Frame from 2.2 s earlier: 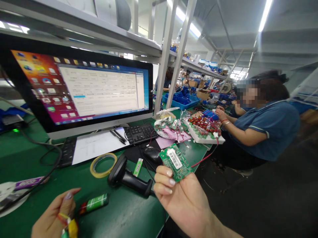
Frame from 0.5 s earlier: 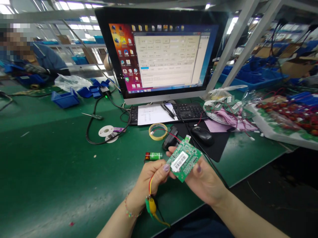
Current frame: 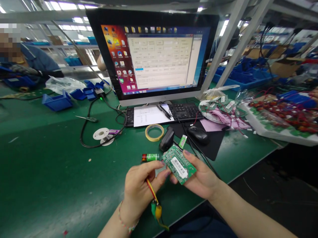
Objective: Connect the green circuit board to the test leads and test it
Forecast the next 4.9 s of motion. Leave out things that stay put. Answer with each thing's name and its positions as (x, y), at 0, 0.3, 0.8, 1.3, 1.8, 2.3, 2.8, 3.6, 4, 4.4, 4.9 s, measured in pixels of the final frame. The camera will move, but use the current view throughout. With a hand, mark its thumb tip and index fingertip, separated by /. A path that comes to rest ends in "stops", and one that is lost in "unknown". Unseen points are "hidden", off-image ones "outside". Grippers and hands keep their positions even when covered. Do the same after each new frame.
green circuit board with barcode label: (179, 165) (179, 174) (179, 177) (179, 178) (178, 177) (177, 178) (177, 177) (176, 178) (177, 176) (176, 170) (176, 164)
test leads with green and yellow clips: (157, 208) (158, 207) (161, 207) (163, 210) (165, 214) (164, 215) (165, 215) (166, 216) (166, 217) (166, 213) (167, 214)
left hand: (167, 172)/(164, 166) (174, 181)/(175, 173) (175, 182)/(176, 179) (175, 187)/(180, 181) (180, 191)/(181, 187) (179, 189)/(179, 189) (179, 190)/(182, 189) (179, 192)/(181, 196) (178, 191)/(182, 193) (178, 184)/(178, 178) (174, 181)/(177, 177)
right hand: (181, 150)/(171, 157) (175, 161)/(167, 171) (173, 166)/(171, 178) (173, 166)/(171, 176) (171, 166)/(172, 177) (170, 168)/(172, 180) (171, 169)/(170, 179) (169, 169)/(170, 181) (172, 166)/(172, 177) (175, 157)/(172, 164) (176, 154)/(171, 161)

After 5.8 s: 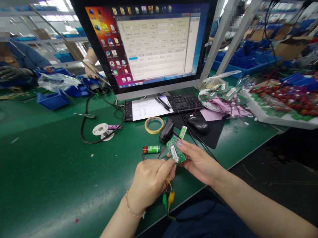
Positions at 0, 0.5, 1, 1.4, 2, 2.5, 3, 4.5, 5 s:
green circuit board with barcode label: (176, 151) (175, 151) (175, 152) (175, 153) (174, 157) (175, 154) (183, 160) (183, 159) (180, 162)
test leads with green and yellow clips: (168, 197) (168, 197) (166, 197) (167, 197) (164, 197) (167, 200) (155, 192) (153, 201) (157, 205)
left hand: (172, 167)/(175, 163) (171, 166)/(175, 164) (173, 167)/(176, 162) (173, 167)/(176, 165) (172, 163)/(173, 163) (177, 169)/(178, 164) (164, 154)/(164, 163) (177, 182)/(162, 143) (178, 177)/(170, 150)
right hand: (177, 143)/(173, 148) (177, 143)/(174, 148) (177, 143)/(174, 149) (177, 143)/(174, 151) (175, 145)/(171, 151) (176, 144)/(170, 148) (185, 143)/(173, 155) (193, 145)/(178, 148) (187, 146)/(175, 152)

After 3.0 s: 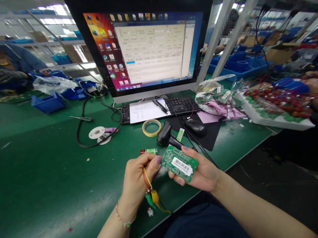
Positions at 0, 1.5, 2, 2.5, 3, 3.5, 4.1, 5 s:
green circuit board with barcode label: (179, 163) (179, 163) (177, 165) (172, 159) (166, 153) stops
test leads with green and yellow clips: (152, 196) (149, 206) (154, 210) (157, 204) (161, 195) stops
left hand: (161, 158)/(161, 166) (173, 186)/(159, 146) (175, 181)/(167, 153) (171, 171)/(163, 150) (165, 163)/(157, 149) stops
right hand: (181, 146)/(169, 158) (190, 148)/(174, 151) (184, 149)/(171, 155) (186, 147)/(186, 137) (184, 165)/(195, 163) (187, 157)/(195, 158) (183, 158)/(190, 156) (189, 157)/(194, 159)

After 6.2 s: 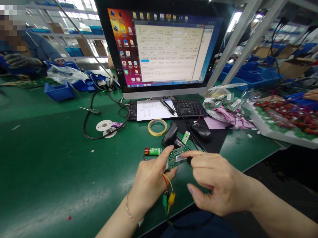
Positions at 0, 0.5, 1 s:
right hand: (192, 187)/(211, 197) (188, 181)/(207, 189) (189, 164)/(186, 173)

